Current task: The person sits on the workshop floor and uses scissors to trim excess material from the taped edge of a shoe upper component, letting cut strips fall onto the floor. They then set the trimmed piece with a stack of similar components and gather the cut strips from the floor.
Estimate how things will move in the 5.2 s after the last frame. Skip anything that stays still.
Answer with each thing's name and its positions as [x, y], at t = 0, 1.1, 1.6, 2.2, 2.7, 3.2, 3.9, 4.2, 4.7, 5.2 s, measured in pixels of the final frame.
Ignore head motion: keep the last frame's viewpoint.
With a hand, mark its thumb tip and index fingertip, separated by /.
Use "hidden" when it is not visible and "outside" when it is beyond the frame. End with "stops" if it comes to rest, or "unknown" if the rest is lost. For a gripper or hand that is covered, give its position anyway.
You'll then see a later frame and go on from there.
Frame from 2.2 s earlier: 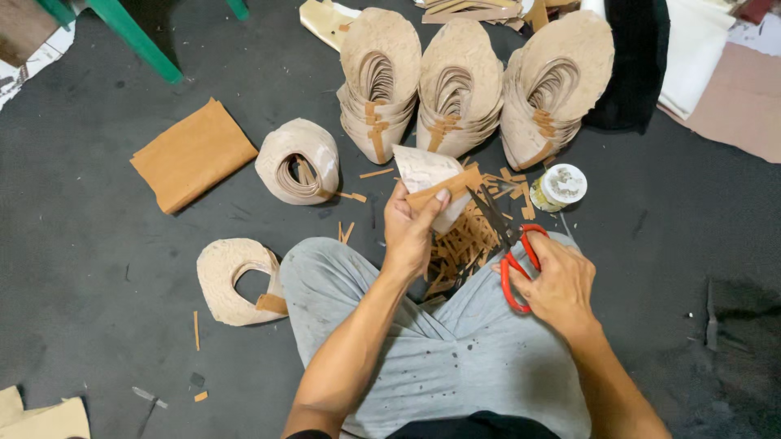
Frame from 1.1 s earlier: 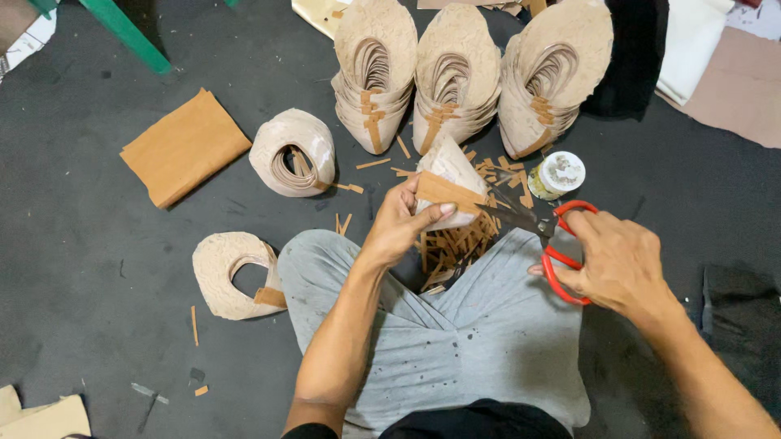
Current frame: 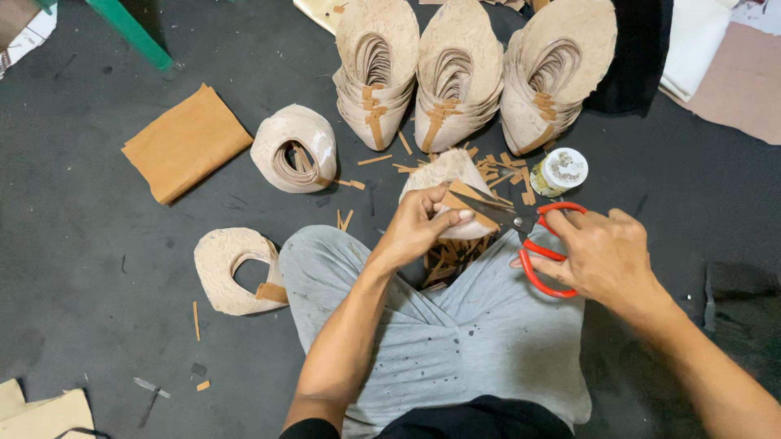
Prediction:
red-handled scissors: [522, 227] [523, 277] [539, 304] [512, 281] [535, 303] [522, 313] [514, 327] [559, 299] [521, 314] [579, 333]
beige shoe upper with tan tape: [451, 195] [490, 294] [447, 255] [445, 239] [452, 253] [464, 254] [461, 268] [460, 255] [318, 210] [293, 209]
left hand: [466, 213]/[473, 202] [476, 301]/[473, 258] [443, 285]/[438, 263] [434, 263]/[428, 245] [436, 263]/[442, 250] [447, 289]/[452, 278] [442, 304]/[448, 294] [431, 298]/[439, 283] [299, 282]/[298, 270] [296, 283]/[270, 268]
right hand: [524, 263]/[553, 223] [513, 309]/[516, 289] [522, 326]/[545, 299] [508, 319]/[543, 279] [536, 339]/[565, 301] [518, 357]/[555, 317] [516, 369]/[551, 336] [542, 312]/[540, 314] [506, 321]/[504, 324] [559, 341]/[557, 348]

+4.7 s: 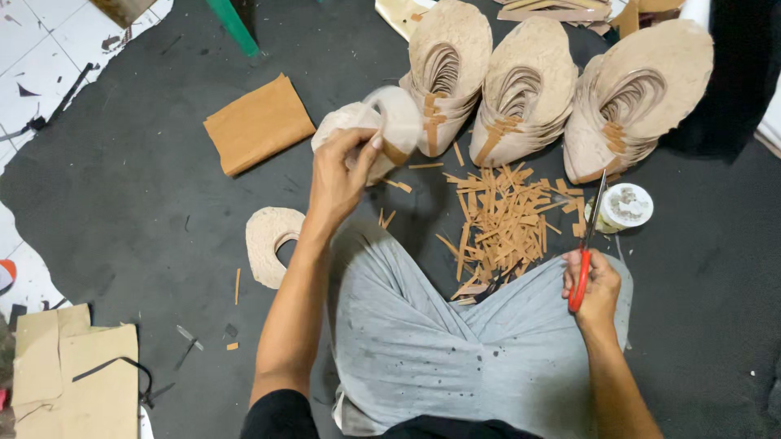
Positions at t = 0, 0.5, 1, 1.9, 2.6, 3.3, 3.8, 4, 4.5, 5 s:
red-handled scissors: [587, 248] [659, 258] [669, 248] [669, 278] [625, 294] [603, 278] [626, 288] [622, 281] [598, 294] [592, 280]
beige shoe upper with tan tape: [386, 128] [357, 137] [350, 142] stops
beige shoe upper with tan tape: [273, 245] [273, 245] [259, 237] [271, 175] [519, 203] [493, 202] [500, 204] [511, 221] [510, 232] [517, 243]
left hand: [371, 146]/[371, 138] [359, 176]/[338, 154] [266, 244]/[264, 264] [180, 173]/[224, 146] [533, 216]/[518, 179] [516, 221]/[499, 178] [514, 233]/[510, 200] [508, 247]/[512, 216] [506, 255]/[510, 227] [518, 260]/[534, 238]
right hand: [569, 253]/[564, 259] [633, 265]/[629, 274] [647, 253]/[648, 263] [649, 286]/[649, 289] [603, 323]/[660, 295] [584, 294]/[626, 294] [603, 321]/[652, 283] [612, 325]/[661, 274] [596, 339]/[640, 297] [584, 324]/[631, 274]

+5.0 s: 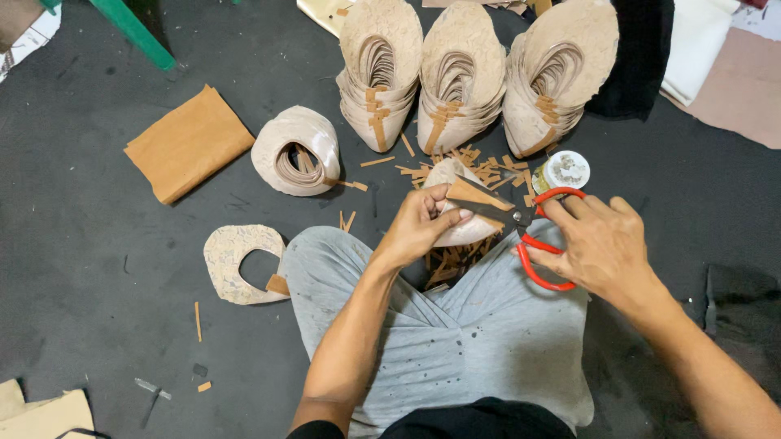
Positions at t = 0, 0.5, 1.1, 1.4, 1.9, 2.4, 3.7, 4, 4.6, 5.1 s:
red-handled scissors: [522, 219] [523, 226] [556, 226] [565, 185] [540, 190] [534, 220] [523, 219] [518, 220] [537, 204] [528, 203]
beige shoe upper with tan tape: [464, 202] [458, 206] [452, 203] [486, 212] [454, 236] [437, 186] [459, 201] [459, 207] [414, 177] [287, 128]
left hand: [467, 215]/[476, 196] [465, 220]/[472, 203] [450, 207]/[450, 183] [472, 203]/[466, 192] [469, 220]/[466, 219] [434, 187]/[431, 171] [451, 206]/[458, 191] [456, 210]/[463, 199] [392, 156]/[402, 163] [324, 159]/[309, 147]
right hand: [522, 254]/[548, 209] [525, 263]/[548, 225] [534, 246]/[552, 233] [517, 218]/[530, 203] [514, 216]/[524, 203] [523, 262]/[551, 211] [524, 266]/[551, 213] [520, 264]/[550, 220] [526, 213]/[523, 223] [516, 213]/[519, 218]

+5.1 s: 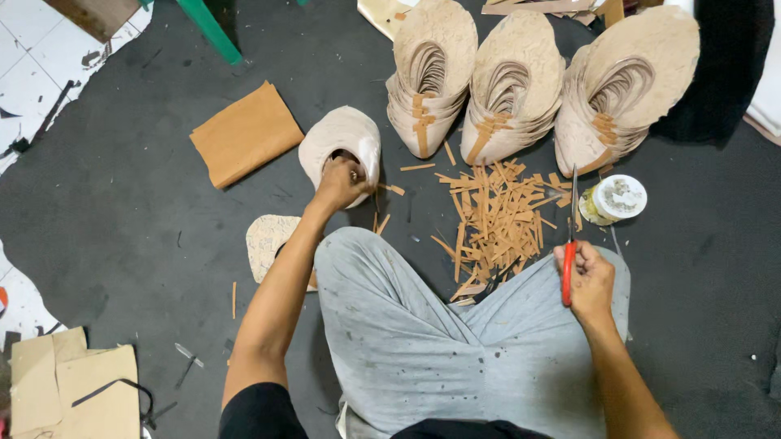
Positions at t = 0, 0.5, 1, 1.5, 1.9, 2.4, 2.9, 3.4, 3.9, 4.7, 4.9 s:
red-handled scissors: [571, 241] [563, 226] [563, 227] [578, 227] [550, 236] [525, 214] [562, 230] [549, 227] [540, 238] [525, 228] [522, 227]
beige shoe upper with tan tape: [340, 149] [325, 129] [315, 138] stops
speckled beige shoe upper with tan tape: [271, 244] [271, 244] [265, 254] [417, 124] [463, 169] [454, 174] [457, 161] [466, 188] [464, 196] [460, 197] [456, 195]
small stack of beige shoe uppers: [340, 159] [332, 136] [316, 142] stops
left hand: [372, 175]/[359, 162] [345, 166]/[333, 140] [301, 256]/[291, 268] [421, 128]/[415, 111] [468, 175]/[464, 157] [467, 174]/[460, 156] [459, 180]/[452, 150] [466, 206]/[471, 172] [463, 208]/[466, 183] [461, 210]/[472, 189] [461, 213]/[471, 195]
right hand: [558, 251]/[560, 256] [551, 235]/[553, 240] [548, 237]/[552, 241] [565, 238]/[564, 246] [542, 261]/[576, 240] [514, 243]/[549, 221] [547, 252]/[576, 230] [553, 259]/[579, 219] [548, 270]/[572, 237] [526, 263]/[553, 229] [524, 260]/[550, 228]

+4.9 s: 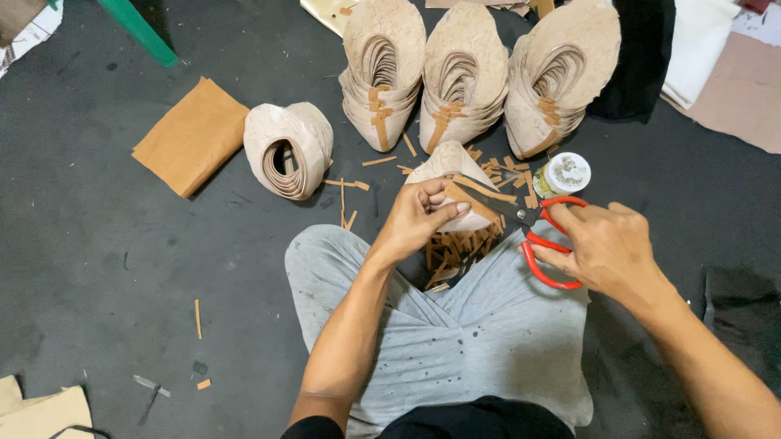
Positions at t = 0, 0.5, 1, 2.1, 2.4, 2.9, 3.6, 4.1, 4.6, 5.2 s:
red-handled scissors: [527, 217] [525, 218] [518, 194] [547, 210] [546, 207] [526, 214] [513, 215] [512, 218] [536, 207] [500, 227]
speckled beige shoe upper with tan tape: [456, 191] [457, 188] [472, 227] [446, 170] [461, 181] [453, 187] [459, 197] [458, 203] [454, 188] [424, 200]
left hand: [464, 209]/[471, 190] [460, 205]/[464, 183] [474, 216]/[460, 161] [437, 178]/[444, 163] [449, 194]/[458, 169] [443, 200]/[453, 177] [447, 202]/[455, 190] [449, 207]/[457, 195] [430, 199]/[437, 184] [427, 195]/[423, 176]
right hand: [532, 251]/[555, 216] [525, 244]/[552, 225] [503, 227]/[511, 208] [537, 252]/[568, 206] [540, 244]/[572, 194] [532, 251]/[555, 205] [513, 253]/[542, 211] [514, 256]/[543, 216] [526, 221]/[525, 238] [492, 257]/[515, 230]

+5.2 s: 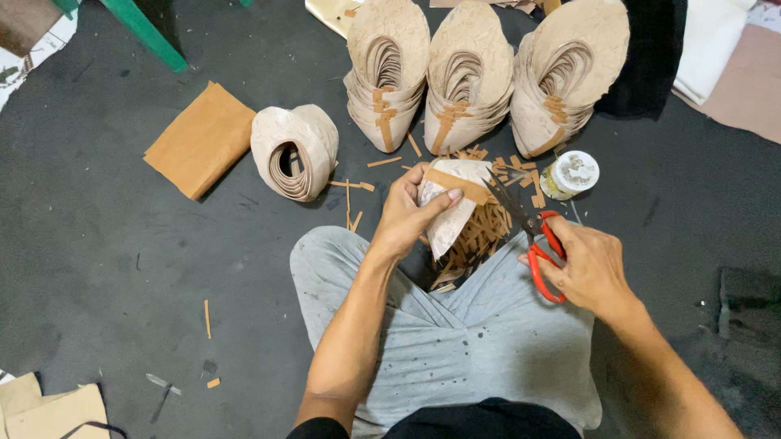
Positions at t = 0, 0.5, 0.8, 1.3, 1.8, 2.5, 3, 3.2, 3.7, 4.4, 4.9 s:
red-handled scissors: [532, 228] [529, 215] [529, 213] [520, 212] [515, 212] [531, 206] [500, 212] [510, 208] [516, 213] [499, 224] [489, 224]
speckled beige shoe upper with tan tape: [454, 200] [453, 200] [453, 201] [450, 200] [446, 198] [444, 197] [451, 198] [449, 193] [431, 179] [262, 105] [281, 133]
left hand: [458, 195]/[453, 175] [453, 200]/[453, 173] [451, 198]/[451, 176] [448, 201]/[449, 173] [445, 199]/[446, 169] [433, 191]/[440, 172] [450, 203]/[454, 192] [446, 196]/[450, 178] [414, 161]/[424, 157] [299, 166]/[289, 161] [311, 184]/[292, 152]
right hand: [524, 259]/[548, 231] [532, 249]/[554, 209] [533, 246]/[556, 205] [524, 244]/[549, 209] [516, 246]/[545, 213] [526, 238]/[553, 203] [502, 244]/[528, 211] [502, 235]/[532, 216] [508, 227]/[505, 231] [486, 239]/[489, 238] [482, 233]/[488, 228]

